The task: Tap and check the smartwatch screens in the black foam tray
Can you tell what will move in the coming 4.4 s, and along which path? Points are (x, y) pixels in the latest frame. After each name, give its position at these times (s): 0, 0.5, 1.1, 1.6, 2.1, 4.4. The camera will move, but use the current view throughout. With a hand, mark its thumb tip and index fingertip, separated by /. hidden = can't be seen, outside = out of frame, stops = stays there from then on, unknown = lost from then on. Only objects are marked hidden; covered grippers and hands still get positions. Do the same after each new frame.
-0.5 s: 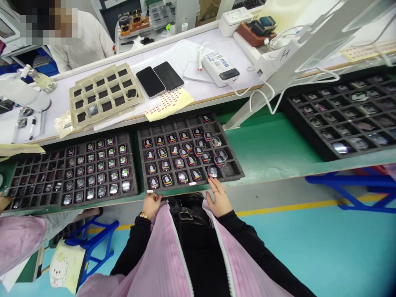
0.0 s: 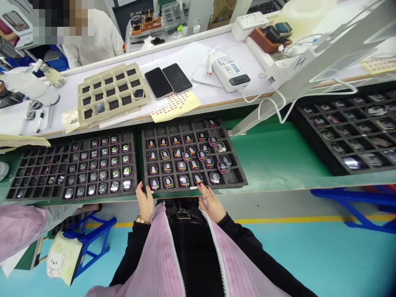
left hand: (147, 187)/(143, 182) (160, 182)/(156, 172) (160, 182)/(156, 172) (159, 169)/(152, 160) (161, 165)/(152, 155) (150, 172)/(142, 166)
right hand: (202, 196)/(201, 182) (203, 197)/(202, 183) (203, 196)/(201, 182) (186, 183)/(181, 170) (173, 171)/(175, 152) (177, 173)/(171, 159)

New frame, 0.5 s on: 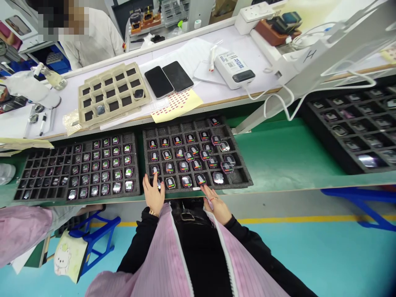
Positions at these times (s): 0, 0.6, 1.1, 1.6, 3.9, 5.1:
left hand: (162, 183)/(157, 173) (162, 183)/(157, 173) (161, 170)/(153, 161) (162, 166)/(153, 156) (151, 173)/(143, 167) (164, 192)/(145, 176)
right hand: (205, 198)/(204, 184) (206, 197)/(204, 183) (188, 184)/(183, 171) (175, 172)/(176, 152) (179, 174)/(173, 159) (189, 202)/(184, 186)

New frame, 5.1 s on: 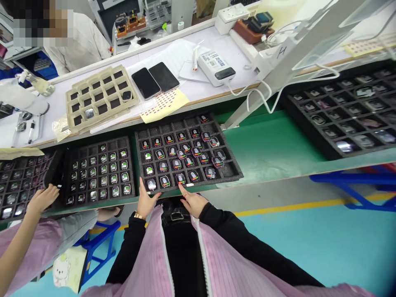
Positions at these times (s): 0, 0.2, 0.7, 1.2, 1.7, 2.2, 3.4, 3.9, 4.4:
square smartwatch body: (210, 172) (210, 172) (210, 172) (210, 172) (210, 172) (210, 170) (211, 172) (202, 166) (201, 165)
left hand: (159, 192)/(140, 177) (160, 192)/(140, 177) (159, 192)/(140, 176) (159, 191)/(140, 177) (159, 191)/(141, 176) (159, 191)/(140, 176) (155, 188)/(150, 177) stops
right hand: (183, 199)/(178, 184) (184, 200)/(178, 184) (185, 200)/(179, 184) (195, 174)/(197, 161) (192, 176)/(195, 160) (213, 173)/(212, 163) (208, 176)/(211, 167) (198, 171)/(204, 159) (192, 180)/(188, 175)

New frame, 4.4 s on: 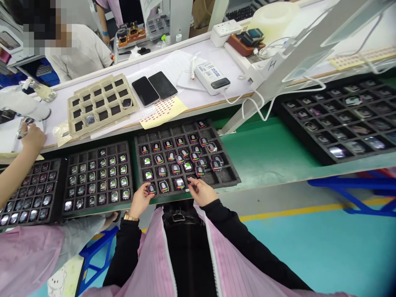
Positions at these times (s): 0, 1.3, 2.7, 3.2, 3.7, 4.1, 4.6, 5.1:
square smartwatch body: (151, 189) (156, 179) stops
left hand: (152, 195)/(150, 184) (161, 198)/(160, 198) (160, 194)/(159, 197) (160, 195)/(159, 197) (160, 194)/(159, 197) (160, 194)/(159, 197) (160, 194)/(158, 182) (159, 190)/(147, 178)
right hand: (190, 186)/(187, 180) (182, 186)/(179, 180) (207, 189)/(203, 180) stops

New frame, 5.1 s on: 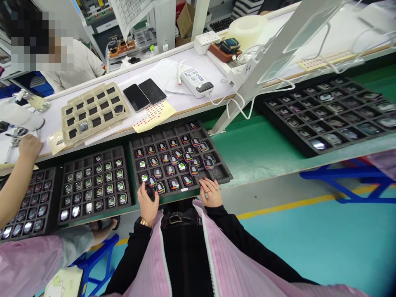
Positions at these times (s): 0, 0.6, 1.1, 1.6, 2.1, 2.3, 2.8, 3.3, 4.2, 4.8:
square smartwatch body: (152, 181) (151, 181) (151, 182) (149, 184) (146, 192) stops
left hand: (155, 192)/(143, 181) (154, 185)/(149, 177) (154, 183)/(149, 177) (153, 185)/(147, 177) (149, 193)/(142, 184) (146, 183)/(139, 176) (147, 161)/(141, 154) (148, 160)/(141, 153) (156, 154)/(152, 147) (153, 159)/(150, 153)

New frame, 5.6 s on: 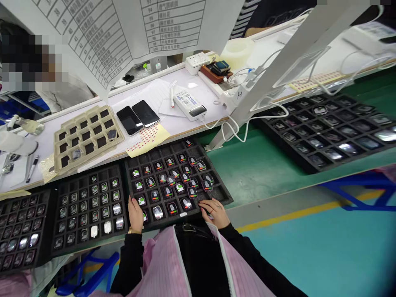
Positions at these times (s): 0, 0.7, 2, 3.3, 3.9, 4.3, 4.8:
left hand: (133, 199)/(131, 194) (134, 203)/(136, 202) stops
right hand: (202, 208)/(199, 205) (189, 204)/(186, 190) (158, 201)/(153, 184) (173, 211)/(171, 192) (182, 221)/(177, 201) (181, 227)/(173, 209) (184, 222)/(178, 207)

